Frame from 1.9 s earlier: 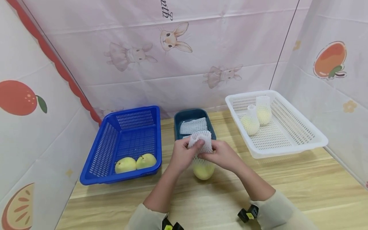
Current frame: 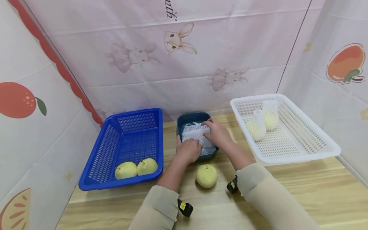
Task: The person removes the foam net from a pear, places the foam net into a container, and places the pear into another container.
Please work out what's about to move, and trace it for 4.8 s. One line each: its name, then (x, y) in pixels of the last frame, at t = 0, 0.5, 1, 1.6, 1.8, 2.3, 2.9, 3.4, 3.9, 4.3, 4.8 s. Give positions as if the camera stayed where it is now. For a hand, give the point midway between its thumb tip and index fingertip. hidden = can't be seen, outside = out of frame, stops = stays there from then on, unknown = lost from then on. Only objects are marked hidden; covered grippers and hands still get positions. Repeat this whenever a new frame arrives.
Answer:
yellow pear: (206, 176) (206, 176) (206, 176) (206, 176) (206, 176) (207, 176) (207, 176) (199, 170) (196, 166) (197, 163) (196, 156)
right hand: (199, 131) (202, 143) (201, 144) (201, 143) (202, 142) (201, 138) (201, 144) (192, 153) (188, 160) (190, 157) (190, 153)

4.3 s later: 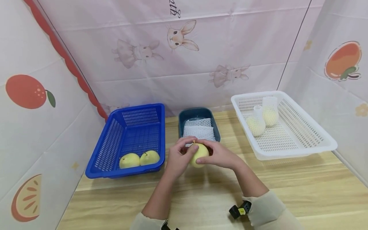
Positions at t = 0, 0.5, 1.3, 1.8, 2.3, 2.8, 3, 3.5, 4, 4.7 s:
yellow pear: (198, 155) (197, 149) (161, 142) (111, 140) (117, 148) (121, 152) (120, 153) stops
left hand: (195, 142) (195, 141) (161, 136) (110, 133) (118, 143) (121, 146) (119, 143) (120, 136) (153, 133) (199, 146)
right hand: (191, 150) (192, 146) (160, 141) (146, 157) (147, 160) (147, 161) unknown

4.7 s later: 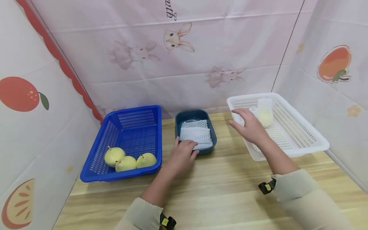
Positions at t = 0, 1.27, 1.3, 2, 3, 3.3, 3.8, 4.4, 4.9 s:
yellow pear: hidden (250, 128) (250, 128) (251, 128) (221, 149) (209, 165) (204, 171) stops
white foam net: (254, 111) (249, 122) (249, 122) (249, 123) (221, 143) (208, 160) (202, 164) stops
left hand: (195, 148) (197, 151) (197, 151) (197, 150) (192, 145) (195, 151) (199, 157) stops
right hand: (227, 116) (249, 118) (249, 117) (251, 116) (222, 139) (208, 154) (201, 162) (205, 161) (203, 156)

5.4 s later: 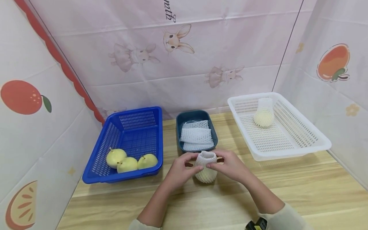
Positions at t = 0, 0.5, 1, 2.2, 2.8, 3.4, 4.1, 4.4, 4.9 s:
white foam net: (205, 165) (205, 166) (205, 163) (205, 160) (206, 154) (202, 143) (199, 132) (197, 134) (197, 138)
left hand: (200, 160) (199, 161) (199, 160) (201, 156) (202, 149) (201, 136) (188, 134) (182, 132) (197, 146)
right hand: (203, 161) (203, 161) (203, 158) (202, 158) (200, 155) (200, 150) (208, 123) (204, 125) (200, 131)

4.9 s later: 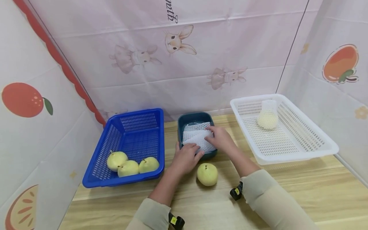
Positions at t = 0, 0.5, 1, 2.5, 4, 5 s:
yellow pear: (207, 174) (207, 174) (207, 174) (207, 174) (201, 172) (198, 165)
left hand: (199, 149) (201, 151) (202, 151) (199, 146) (199, 160) (194, 151)
right hand: (202, 133) (202, 145) (202, 146) (205, 145) (199, 159) (192, 163)

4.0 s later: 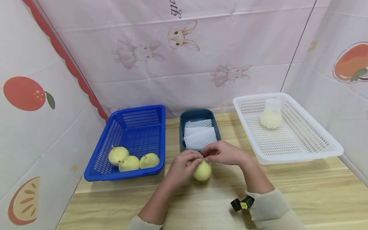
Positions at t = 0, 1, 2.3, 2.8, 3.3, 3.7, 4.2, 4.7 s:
yellow pear: (202, 170) (198, 163) (184, 143) (162, 135) (139, 138) (140, 146) (139, 148) (140, 149)
left hand: (200, 159) (195, 149) (184, 137) (164, 128) (140, 132) (142, 141) (141, 143) (147, 133)
right hand: (200, 157) (192, 161) (180, 143) (168, 144) (156, 166) stops

